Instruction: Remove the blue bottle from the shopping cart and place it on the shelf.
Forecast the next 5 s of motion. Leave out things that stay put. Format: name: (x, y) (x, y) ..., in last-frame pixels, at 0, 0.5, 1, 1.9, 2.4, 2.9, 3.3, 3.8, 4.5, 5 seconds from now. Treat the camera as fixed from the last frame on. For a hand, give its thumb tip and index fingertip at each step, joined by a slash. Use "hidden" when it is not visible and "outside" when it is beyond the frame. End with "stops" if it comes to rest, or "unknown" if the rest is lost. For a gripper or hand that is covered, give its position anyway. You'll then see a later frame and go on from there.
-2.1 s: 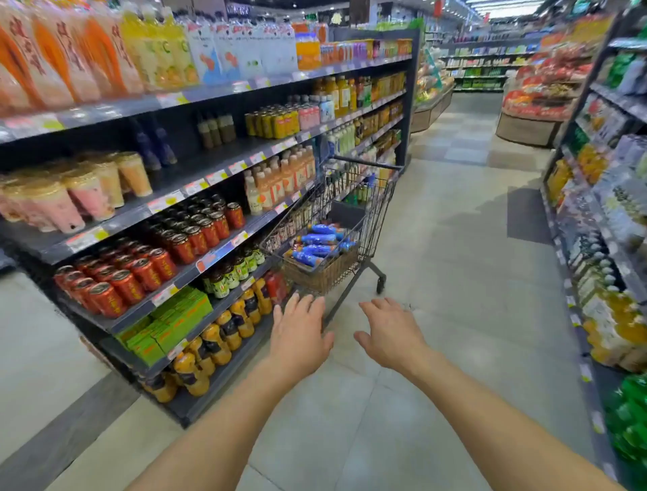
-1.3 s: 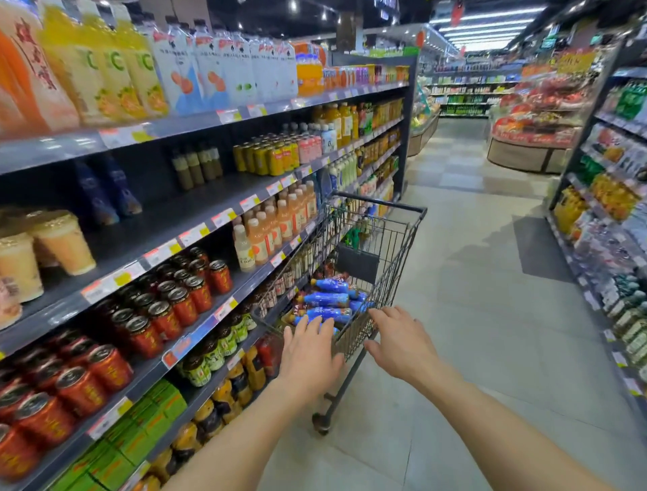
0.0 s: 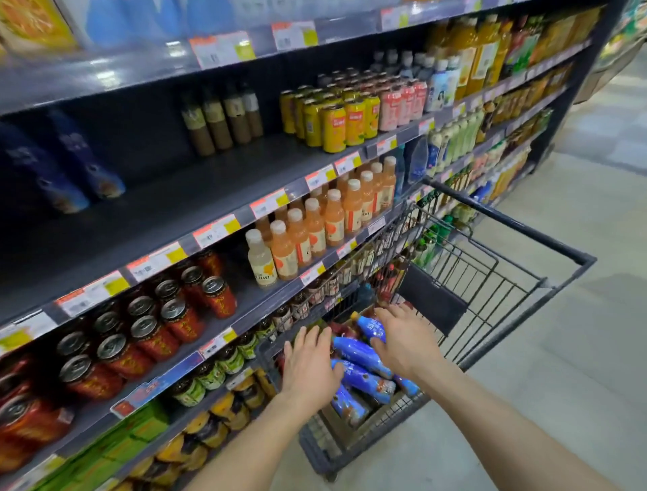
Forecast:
blue iced coffee bottle: (360, 354) (360, 354) (360, 354) (360, 349) (337, 349) (247, 351) (167, 346) (73, 318) outside (4, 254)
blue iced coffee bottle: (372, 328) (372, 328) (372, 328) (380, 332) (359, 327) (281, 326) (211, 312) (132, 290) (84, 209) (98, 177)
left hand: (342, 355)/(325, 322) (337, 346)/(324, 319) (369, 362)/(352, 349) (378, 349)/(367, 364) (360, 367)/(343, 369) (277, 377)/(255, 372) (201, 371)/(171, 360) (119, 350)/(87, 333) (52, 290)/(14, 274) (57, 285)/(15, 272)
right hand: (373, 336)/(376, 309) (372, 323)/(375, 304) (389, 333)/(389, 322) (389, 350)/(397, 341) (366, 351)/(374, 341) (286, 363)/(297, 339) (212, 354)/(230, 323) (127, 341)/(159, 305) (85, 252)/(115, 228) (99, 212)/(127, 196)

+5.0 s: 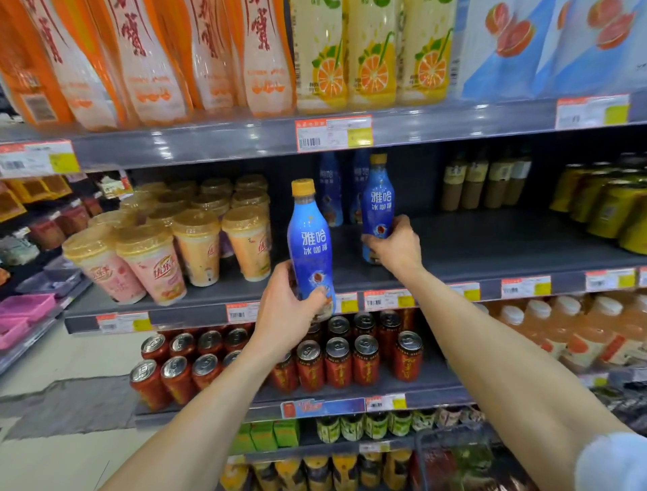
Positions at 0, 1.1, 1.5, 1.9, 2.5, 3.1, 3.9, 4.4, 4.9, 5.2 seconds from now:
blue iced coffee bottle: (310, 250) (311, 228) (322, 208) (330, 205) (330, 195) stops
blue iced coffee bottle: (378, 208) (364, 191) (360, 194) stops
left hand: (324, 289)/(305, 265) (322, 260)/(305, 239) (331, 237)/(316, 220) (335, 233)/(320, 216) (335, 221)/(323, 207) (336, 244)/(330, 230) (407, 482)/(401, 448) outside outside outside
right hand: (362, 236)/(387, 230) (351, 216)/(373, 208) (363, 250)/(372, 246) (368, 298)/(371, 277) (370, 297)/(373, 279) (371, 295)/(373, 277) (486, 448)/(492, 422) outside outside outside

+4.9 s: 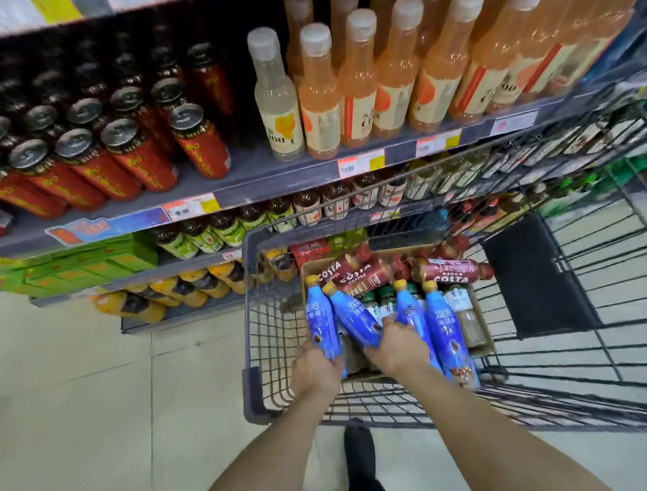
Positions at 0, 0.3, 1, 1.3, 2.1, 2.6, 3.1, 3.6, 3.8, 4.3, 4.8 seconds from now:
blue iced coffee bottle: (322, 324) (321, 319) (278, 285) (188, 229) outside outside outside outside outside outside outside
blue iced coffee bottle: (356, 317) (354, 317) (324, 280) (239, 227) outside outside outside outside outside outside outside
left hand: (342, 352)/(319, 351) (343, 347)/(314, 346) (298, 332)/(269, 322) (207, 294)/(166, 279) outside outside outside outside outside outside outside
right hand: (365, 344)/(384, 328) (368, 346)/(383, 330) (315, 328)/(348, 311) (230, 292)/(279, 265) outside outside outside outside outside outside outside

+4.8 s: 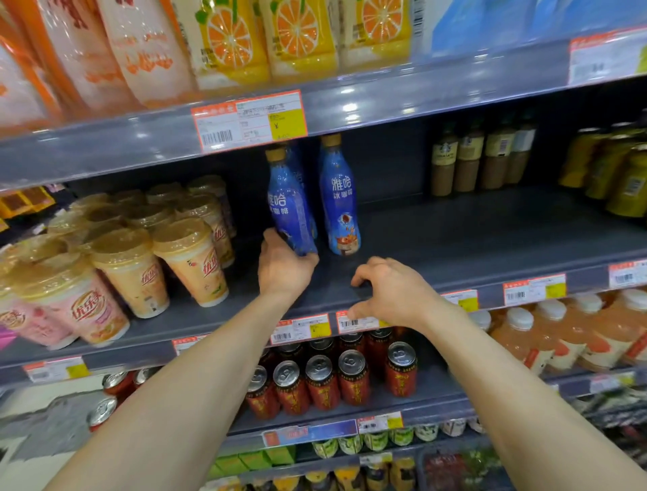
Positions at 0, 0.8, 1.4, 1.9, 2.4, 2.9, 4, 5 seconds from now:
blue iced coffee bottle: outside outside outside outside outside outside outside (268, 390)
blue iced coffee bottle: outside outside outside outside outside outside outside (360, 349)
left hand: (315, 252)/(283, 239) (314, 248)/(282, 229) (362, 456)/(352, 425) outside outside outside outside (303, 470)/(266, 418)
right hand: (346, 313)/(353, 283) (346, 314)/(353, 283) (399, 385)/(406, 348) outside outside outside outside (334, 408)/(380, 383)

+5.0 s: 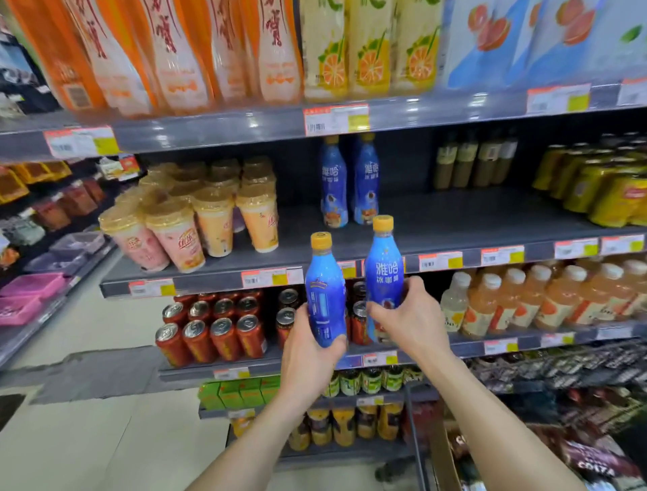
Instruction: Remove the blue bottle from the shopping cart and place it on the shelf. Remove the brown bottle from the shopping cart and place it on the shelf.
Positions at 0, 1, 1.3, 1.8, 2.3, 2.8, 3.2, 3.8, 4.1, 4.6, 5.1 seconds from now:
blue iced coffee bottle: (326, 292) (317, 200) (324, 198) (328, 199) (333, 194) stops
blue iced coffee bottle: (384, 273) (377, 191) (378, 188) (373, 187) (373, 186) (370, 187) (371, 188) (371, 189) (367, 193) stops
left hand: (346, 339)/(324, 308) (335, 240)/(313, 216) (340, 233)/(319, 213) (349, 235)/(333, 218) (345, 230)/(324, 213) (345, 226)/(324, 207) (346, 227)/(324, 209) (343, 228)/(318, 207) (348, 260)/(340, 242) (415, 435)/(407, 418) outside/(504, 475)
right hand: (368, 304)/(396, 294) (365, 214)/(390, 204) (365, 214)/(388, 207) (362, 226)/(381, 216) (362, 227)/(382, 217) (359, 228)/(380, 216) (359, 227)/(380, 216) (358, 230)/(381, 217) (383, 241)/(398, 218) (493, 428)/(499, 409) outside

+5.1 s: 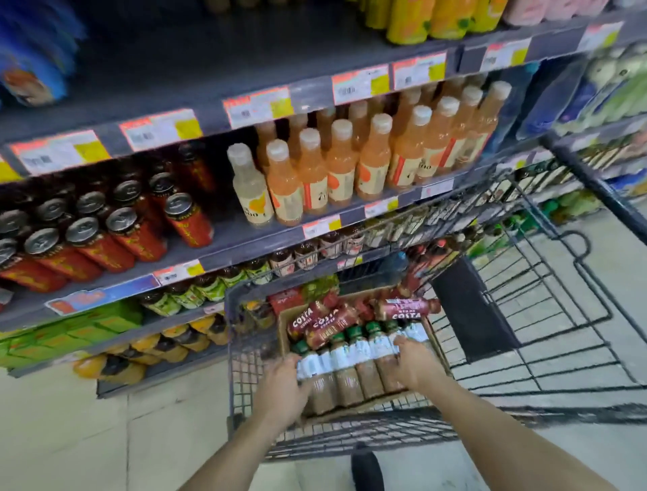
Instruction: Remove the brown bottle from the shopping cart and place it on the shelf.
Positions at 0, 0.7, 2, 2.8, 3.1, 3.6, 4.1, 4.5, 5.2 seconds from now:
brown Costa coffee bottle: (308, 317) (310, 316) (288, 281) (121, 135) (50, 39) (65, 39) (66, 44) (77, 35) outside
brown Costa coffee bottle: (404, 309) (406, 307) (377, 289) (221, 106) outside outside outside outside outside
left hand: (311, 374)/(303, 360) (332, 340)/(322, 322) (319, 312)/(291, 300) (131, 176)/(84, 141) (70, 76)/(12, 33) (85, 71)/(49, 41) (87, 73)/(46, 41) (98, 67)/(61, 41) (134, 18)/outside
right hand: (394, 361)/(395, 344) (397, 296)/(399, 317) (354, 306)/(379, 287) (193, 135)/(238, 99) outside (154, 40)/(185, 14) (153, 37)/(168, 22) (162, 17)/(183, 6) (170, 23)/(189, 11)

